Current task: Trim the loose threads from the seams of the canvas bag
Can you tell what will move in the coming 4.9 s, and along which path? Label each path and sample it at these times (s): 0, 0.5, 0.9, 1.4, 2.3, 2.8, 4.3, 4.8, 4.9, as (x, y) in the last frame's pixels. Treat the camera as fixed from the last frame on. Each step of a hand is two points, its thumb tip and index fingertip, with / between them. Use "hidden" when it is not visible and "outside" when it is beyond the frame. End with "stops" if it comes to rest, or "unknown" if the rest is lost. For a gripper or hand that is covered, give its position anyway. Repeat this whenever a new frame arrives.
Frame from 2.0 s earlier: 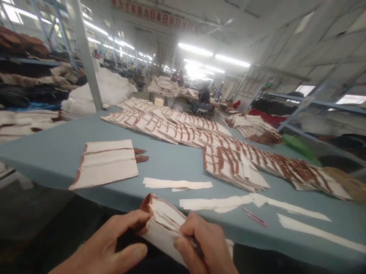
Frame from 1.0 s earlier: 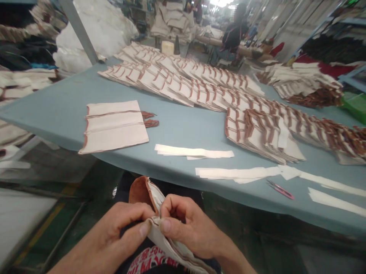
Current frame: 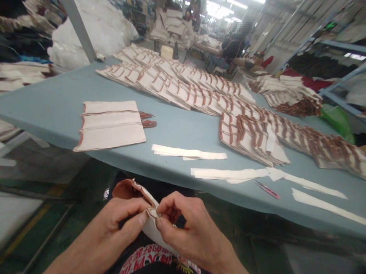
cream canvas bag with brown trim: (152, 225) (154, 222) (151, 231) (155, 232) (160, 226) (163, 235) (163, 226) (162, 230) (164, 234)
left hand: (149, 213)/(148, 235) (153, 220)/(153, 236) (152, 220)/(150, 238) (148, 215)/(147, 228) (153, 213)/(155, 223) (161, 212)/(156, 226) unknown
right hand: (161, 220)/(155, 222) (163, 219)/(158, 231) (161, 218)/(156, 229) (155, 214)/(157, 221) (164, 211)/(160, 218) (161, 208)/(165, 219) (164, 205)/(162, 215) (162, 210)/(163, 220) (160, 210)/(164, 220)

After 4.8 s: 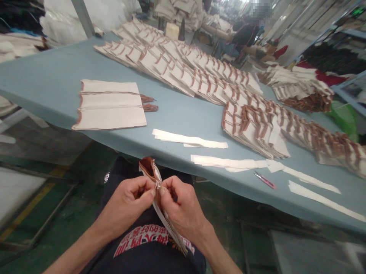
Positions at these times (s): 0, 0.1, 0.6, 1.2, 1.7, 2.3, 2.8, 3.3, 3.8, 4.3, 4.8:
cream canvas bag with brown trim: (160, 205) (162, 209) (160, 207) (162, 213) (159, 204) (158, 207) (163, 212) (167, 217) (172, 216) (173, 214) (173, 206)
left hand: (155, 191)/(148, 206) (156, 190)/(148, 208) (153, 196)/(155, 216) (158, 192)/(149, 209) (146, 197)/(157, 189) (161, 210)/(161, 224) (162, 194)/(162, 209) (163, 194)/(157, 209) (162, 187)/(159, 205) (168, 192)/(164, 212) (159, 184)/(160, 181)
right hand: (160, 188)/(161, 197) (158, 188)/(162, 197) (161, 191)/(162, 202) (162, 189)/(165, 199) (167, 195)/(162, 211) (167, 209)/(168, 220) (158, 195)/(166, 201) (154, 193)/(165, 198) (168, 188)/(167, 192) (169, 187)/(172, 199) (178, 181)/(173, 188)

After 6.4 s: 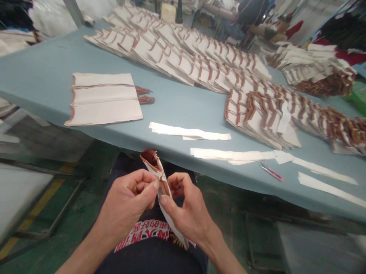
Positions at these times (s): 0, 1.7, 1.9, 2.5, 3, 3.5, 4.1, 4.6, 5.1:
cream canvas bag with brown trim: (165, 198) hidden hidden (174, 184) (132, 186) (127, 192) (128, 194) (137, 211) (142, 215)
pink thread snips: (272, 172) (290, 161) (282, 161) (262, 162) hidden hidden hidden hidden hidden
right hand: (163, 191)/(165, 189) (267, 160)/(271, 160) (266, 162)/(270, 166) unknown

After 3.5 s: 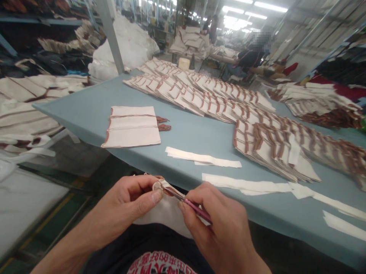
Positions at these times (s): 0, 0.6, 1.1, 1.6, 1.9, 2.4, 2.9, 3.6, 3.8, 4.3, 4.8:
cream canvas bag with brown trim: (163, 209) (164, 212) (168, 229) (170, 234) (172, 235) (172, 227) (169, 208) (170, 227) (170, 226) (168, 223) (169, 221)
pink thread snips: (192, 205) (186, 201) (187, 202) (189, 202) (194, 203) (189, 205) hidden (198, 207) (206, 221) (200, 218) (201, 214)
left hand: (168, 190)/(173, 196) (172, 191)/(174, 197) (170, 191)/(158, 211) (172, 197)/(165, 212) (170, 199)/(165, 214) (168, 200)/(166, 211) (174, 194)/(166, 205) (165, 205)/(171, 217) (165, 202)/(172, 212) (170, 199)/(172, 213) (170, 197)/(171, 213)
right hand: (188, 194)/(185, 210) (185, 190)/(182, 205) (182, 197)/(182, 212) (179, 201)/(182, 214) (180, 200)/(181, 210) (182, 200)/(182, 213) (242, 205)/(238, 195) (185, 207)/(182, 215) (189, 212)/(186, 220) (191, 205)/(183, 216) (188, 204)/(183, 213)

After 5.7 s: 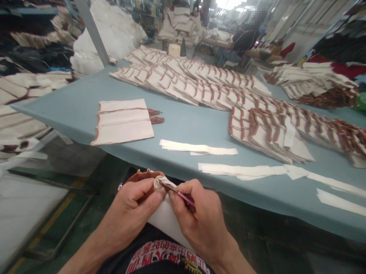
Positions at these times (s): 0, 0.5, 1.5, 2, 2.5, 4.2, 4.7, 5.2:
cream canvas bag with brown trim: (163, 213) (165, 219) (159, 215) (157, 219) (144, 224) (155, 223) (153, 229) (150, 228)
pink thread snips: (181, 196) (181, 193) (181, 207) (186, 217) hidden (177, 235) (183, 239) (181, 236)
left hand: (166, 188)/(164, 209) (163, 191)/(158, 215) (158, 192)/(164, 201) (160, 207)/(158, 220) (139, 212)/(143, 225) unknown
right hand: (174, 188)/(172, 198) (171, 189)/(172, 201) (169, 199)/(172, 208) (176, 215)/(177, 222) unknown

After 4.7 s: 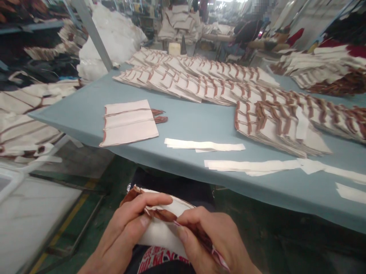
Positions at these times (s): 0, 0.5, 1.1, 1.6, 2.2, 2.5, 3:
pink thread snips: (192, 234) (190, 232) (186, 229) (192, 229) (190, 229) (190, 232) (201, 231)
left hand: (146, 209)/(163, 201) (153, 208)/(162, 206) (156, 207)/(165, 205) (159, 204)/(169, 200) (155, 204)/(169, 202) (157, 206)/(170, 204) (163, 213)/(174, 205)
right hand: (178, 227)/(175, 236) (174, 223)/(171, 229) (174, 217)/(168, 222) (172, 217)/(169, 221) (172, 218)/(171, 229) (174, 224)/(173, 232) (173, 215)/(168, 214)

